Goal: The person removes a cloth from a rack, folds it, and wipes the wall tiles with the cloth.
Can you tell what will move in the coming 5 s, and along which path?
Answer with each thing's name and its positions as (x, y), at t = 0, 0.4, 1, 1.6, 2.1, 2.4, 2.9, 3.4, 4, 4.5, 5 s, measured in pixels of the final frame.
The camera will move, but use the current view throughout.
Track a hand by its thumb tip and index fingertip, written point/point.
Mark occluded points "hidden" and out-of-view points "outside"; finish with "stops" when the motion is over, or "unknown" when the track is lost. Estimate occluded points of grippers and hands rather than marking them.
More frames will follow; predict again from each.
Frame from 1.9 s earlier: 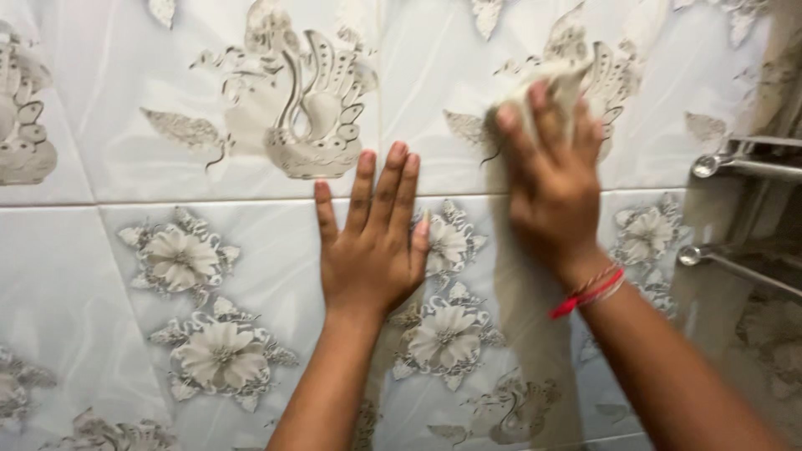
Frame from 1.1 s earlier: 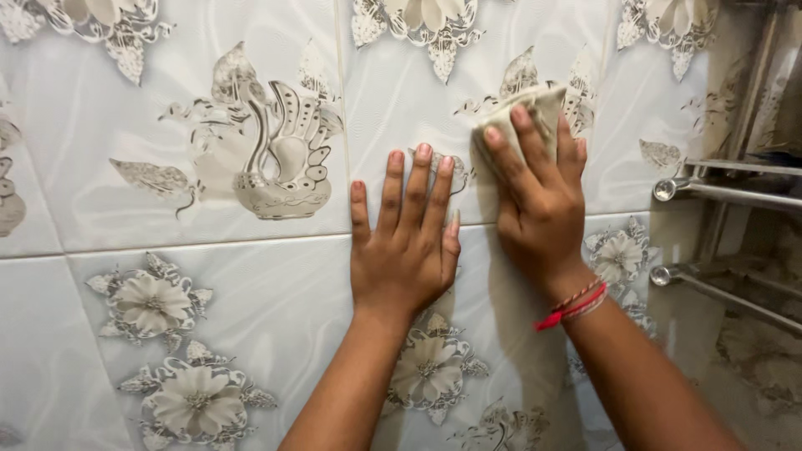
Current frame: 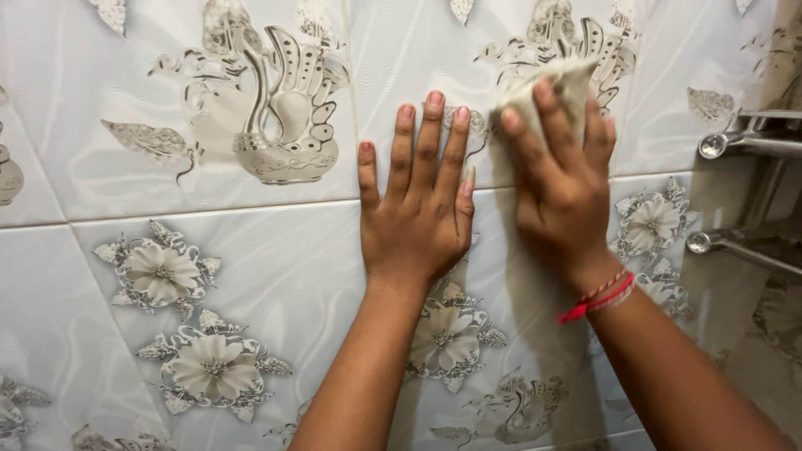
folded off-white cloth: (549, 103) (542, 152) (525, 93) (603, 55) (571, 101) (606, 85) (534, 151) (625, 115) (454, 186) (517, 145) (461, 208)
left hand: (464, 174)/(459, 109) (469, 173)/(461, 108) (471, 179)/(455, 110) (471, 180)/(453, 115) (467, 184)/(451, 120) (465, 187)/(449, 122) (455, 197)/(453, 141) (447, 232)/(439, 172) (353, 264)/(342, 204) (351, 264)/(339, 203) (345, 271)/(334, 207)
right hand: (511, 148)/(509, 109) (526, 196)/(509, 169) (501, 142)/(491, 101) (577, 98)/(569, 49) (538, 158)/(530, 116) (586, 120)/(575, 69) (513, 194)/(505, 167) (589, 154)/(594, 100) (447, 231)/(428, 204) (498, 184)/(490, 132) (454, 252)/(434, 224)

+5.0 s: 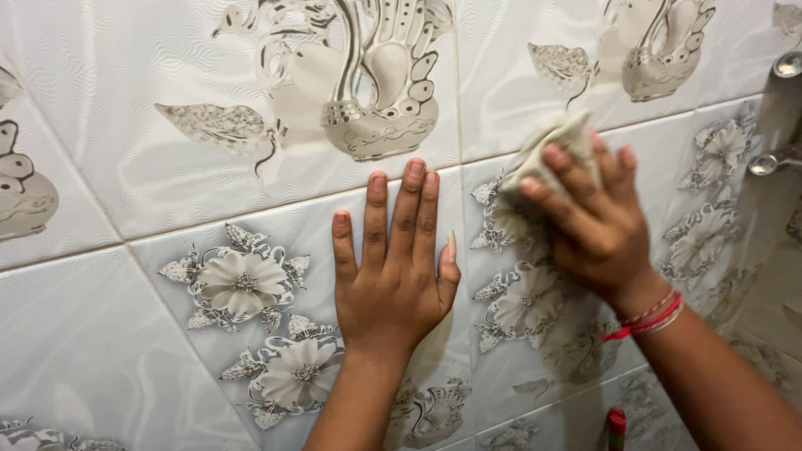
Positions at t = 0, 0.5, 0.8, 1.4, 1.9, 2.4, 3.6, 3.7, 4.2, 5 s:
folded off-white cloth: (551, 160) (578, 117) (511, 161) (594, 110) (582, 127) (541, 168) (511, 223) (510, 199) (506, 211) (540, 132)
right hand: (540, 208)/(525, 181) (560, 172)/(548, 114) (494, 219)/(486, 183) (563, 167)/(555, 119) (567, 173)/(551, 145) (534, 212)/(514, 173) (510, 269)/(481, 236) (500, 239)/(475, 205) (499, 257)/(475, 227) (516, 174)/(500, 141)

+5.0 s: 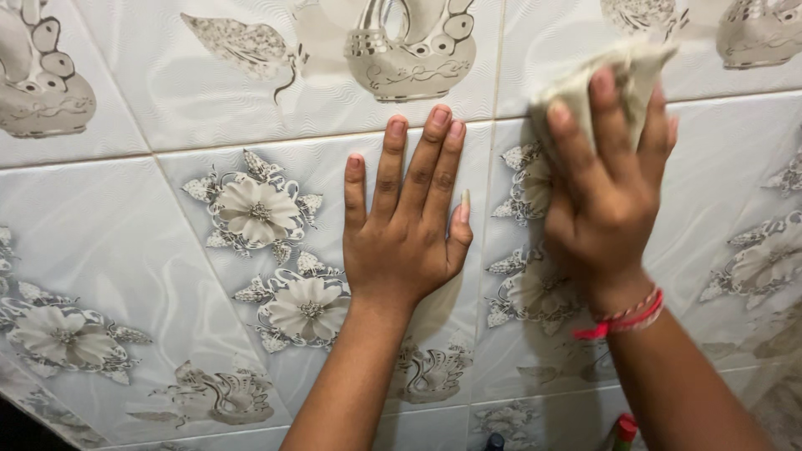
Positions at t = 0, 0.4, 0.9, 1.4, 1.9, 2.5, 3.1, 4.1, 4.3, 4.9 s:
folded off-white cloth: (601, 98) (582, 201) (661, 55) (634, 153) (652, 101) (681, 32) (623, 182) (687, 135) (774, 28) (636, 172)
left hand: (457, 197)/(453, 124) (475, 207)/(462, 132) (540, 189)/(522, 110) (545, 187)/(522, 107) (549, 190)/(524, 109) (549, 184)/(523, 105) (547, 186)/(522, 107) (531, 184)/(518, 107) stops
right hand: (563, 146)/(549, 103) (574, 245)/(547, 211) (625, 116)/(609, 62) (624, 200)/(587, 167) (605, 161)/(598, 113) (644, 91)/(625, 44) (611, 224)/(586, 191) (648, 181)/(647, 141) (698, 93)/(718, 38) (607, 220)/(593, 195)

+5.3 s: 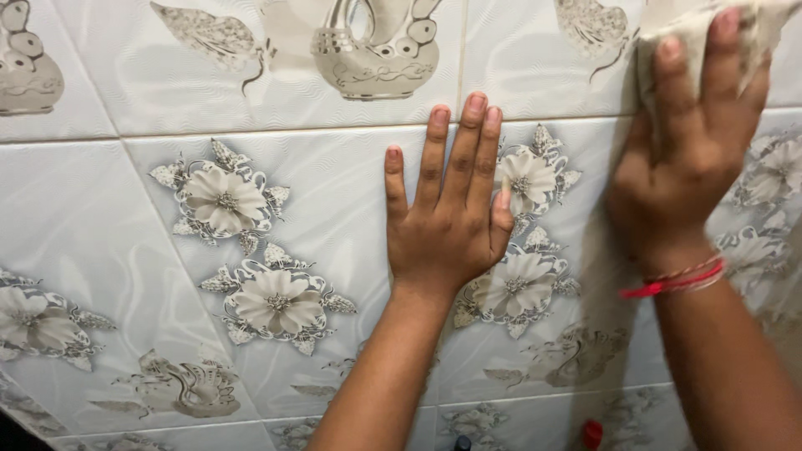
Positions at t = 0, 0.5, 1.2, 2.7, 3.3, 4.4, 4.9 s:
folded off-white cloth: (704, 48) (599, 177) (637, 195) (702, 81) (643, 183) (754, 53) (627, 189)
left hand: (497, 185)/(490, 112) (496, 191)/(488, 117) (531, 180)/(514, 109) (556, 161)/(556, 86) (576, 154)/(570, 77) (572, 156)/(566, 80) (573, 157)/(563, 82)
right hand: (649, 103)/(654, 52) (565, 216)/(557, 183) (596, 231)/(602, 196) (683, 121)/(687, 50) (630, 221)/(605, 191) (713, 103)/(713, 57) (617, 230)/(597, 202)

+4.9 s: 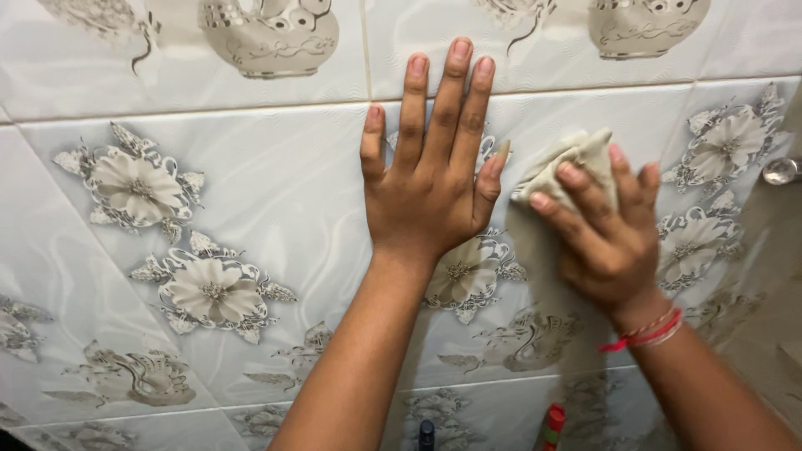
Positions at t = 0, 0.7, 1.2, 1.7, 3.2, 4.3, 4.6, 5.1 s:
folded off-white cloth: (569, 175) (592, 181) (693, 55) (605, 176) (598, 97) (477, 211) (518, 143) (423, 211)
left hand: (495, 142)/(479, 61) (494, 145)/(478, 65) (490, 145)/(477, 66) (481, 147)/(473, 67) (444, 188)/(432, 110) (375, 268)/(369, 213) (380, 273)/(371, 221) (372, 279)/(361, 244)
right hand: (561, 218)/(537, 189) (569, 217)/(565, 178) (665, 102)/(677, 32) (586, 218)/(573, 189) (556, 143)/(554, 94) (465, 249)/(441, 219) (490, 187)/(474, 148) (406, 254)/(388, 224)

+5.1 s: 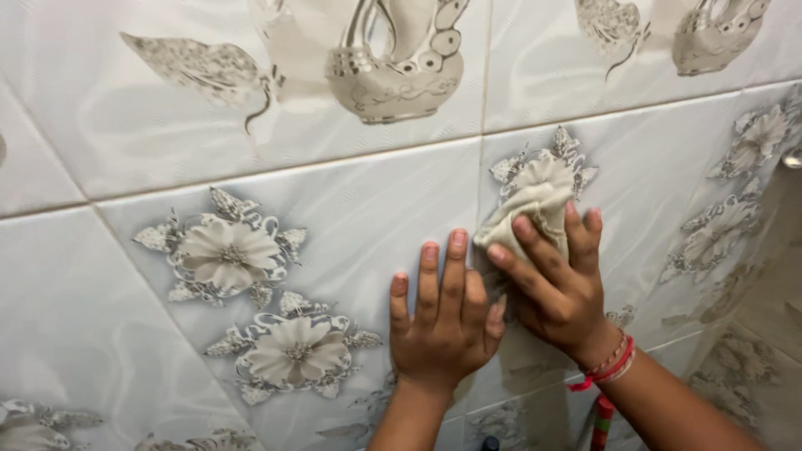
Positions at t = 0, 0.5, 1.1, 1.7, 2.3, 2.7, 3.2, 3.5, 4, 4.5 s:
folded off-white cloth: (526, 225) (581, 118) (558, 200) (527, 253) (561, 118) (547, 220) (572, 177) (566, 232) (534, 196) (573, 175)
right hand: (508, 269)/(496, 242) (547, 170)/(539, 134) (544, 239)/(525, 221) (518, 287)/(495, 269) (549, 172)/(521, 139) (535, 254)/(517, 243) (560, 226)/(547, 193) (551, 271)/(542, 244) (529, 238)/(499, 215) (572, 214)/(540, 194)

